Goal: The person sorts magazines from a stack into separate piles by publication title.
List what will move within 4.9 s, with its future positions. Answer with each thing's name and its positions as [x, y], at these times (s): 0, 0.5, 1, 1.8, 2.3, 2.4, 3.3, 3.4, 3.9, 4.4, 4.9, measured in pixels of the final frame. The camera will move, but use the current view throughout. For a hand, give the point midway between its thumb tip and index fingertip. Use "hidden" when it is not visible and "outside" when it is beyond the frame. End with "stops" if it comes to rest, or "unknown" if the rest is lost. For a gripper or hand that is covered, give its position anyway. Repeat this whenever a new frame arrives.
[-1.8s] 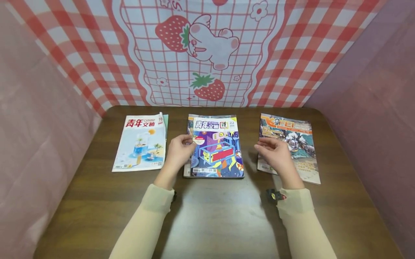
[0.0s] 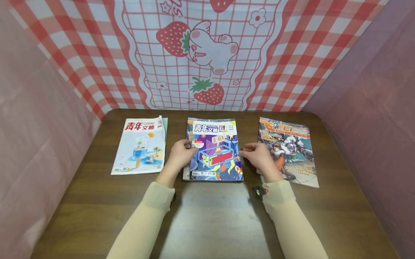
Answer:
purple Youth Digest magazine, issue 22: [216, 150] [217, 149] [218, 150] [221, 150] [219, 150] [218, 148] [217, 144] [217, 144] [213, 148] [206, 156] [198, 160]
left hand: [197, 144] [198, 143] [201, 144] [204, 150] [203, 149] [202, 148] [199, 145] [199, 145] [195, 139] [188, 139] [177, 144]
right hand: [246, 148] [243, 151] [243, 151] [244, 150] [243, 151] [243, 152] [243, 148] [242, 147] [239, 152] [232, 157] [226, 165]

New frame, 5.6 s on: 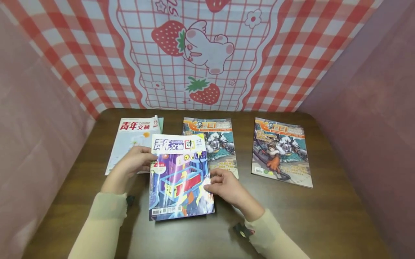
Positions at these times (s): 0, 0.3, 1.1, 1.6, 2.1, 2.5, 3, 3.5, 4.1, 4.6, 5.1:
purple Youth Digest magazine, issue 22: [181, 175] [173, 182] [156, 200] [147, 209] [144, 213] stops
left hand: [164, 158] [157, 164] [140, 180] [133, 189] [130, 197] [129, 199] [124, 193] [129, 169] [155, 147] [173, 140] [182, 140]
right hand: [210, 179] [202, 187] [186, 206] [178, 215] [176, 222] [175, 225] [178, 220] [187, 197] [204, 166] [224, 146] [237, 142]

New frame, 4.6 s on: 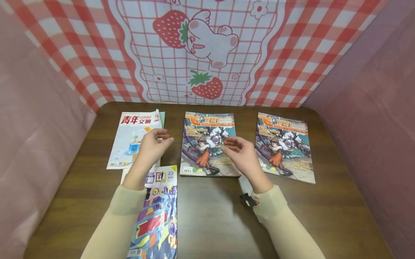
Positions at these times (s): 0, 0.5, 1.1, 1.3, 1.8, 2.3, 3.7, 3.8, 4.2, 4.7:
left hand: [175, 135] [184, 136] [184, 137] [184, 138] [185, 137] [188, 137] [192, 142] [192, 142] [192, 141] [193, 137]
right hand: [227, 142] [240, 139] [244, 139] [243, 140] [240, 140] [239, 141] [238, 144] stops

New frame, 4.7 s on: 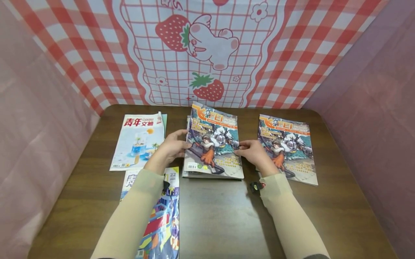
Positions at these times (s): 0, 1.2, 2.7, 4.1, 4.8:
FEI magazine with orange title and fantasy cover: [214, 141] [220, 138] [242, 142] [275, 149] [287, 150]
left hand: [195, 138] [198, 136] [220, 137] [252, 139] [262, 140]
right hand: [240, 146] [247, 142] [269, 146] [300, 156] [313, 159]

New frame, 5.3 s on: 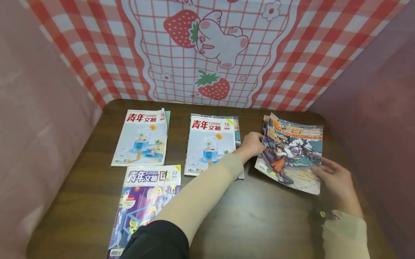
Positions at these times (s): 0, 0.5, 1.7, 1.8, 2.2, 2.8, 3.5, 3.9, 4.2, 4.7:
left hand: [267, 142] [264, 148] [258, 139] [257, 138] [251, 133] [227, 129] [203, 130] [194, 134] [189, 135] [187, 137]
right hand: [318, 162] [319, 161] [326, 162] [325, 160] [315, 153] [300, 145] [282, 141] [270, 140] [262, 141] [257, 143]

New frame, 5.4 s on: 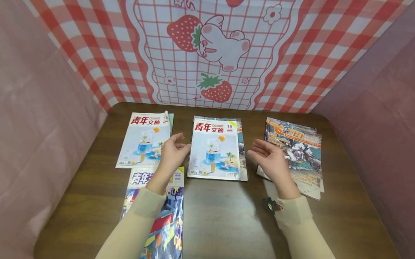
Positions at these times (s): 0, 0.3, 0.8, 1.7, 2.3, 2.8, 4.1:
white and blue Youth Digest magazine, issue 16: [215, 147] [215, 147] [215, 147] [214, 147] [212, 148] [214, 147] [213, 134]
left hand: [191, 139] [192, 138] [195, 138] [197, 145] [197, 147] [197, 143] [196, 134]
right hand: [255, 145] [253, 144] [247, 143] [241, 147] [239, 148] [239, 148] [235, 145]

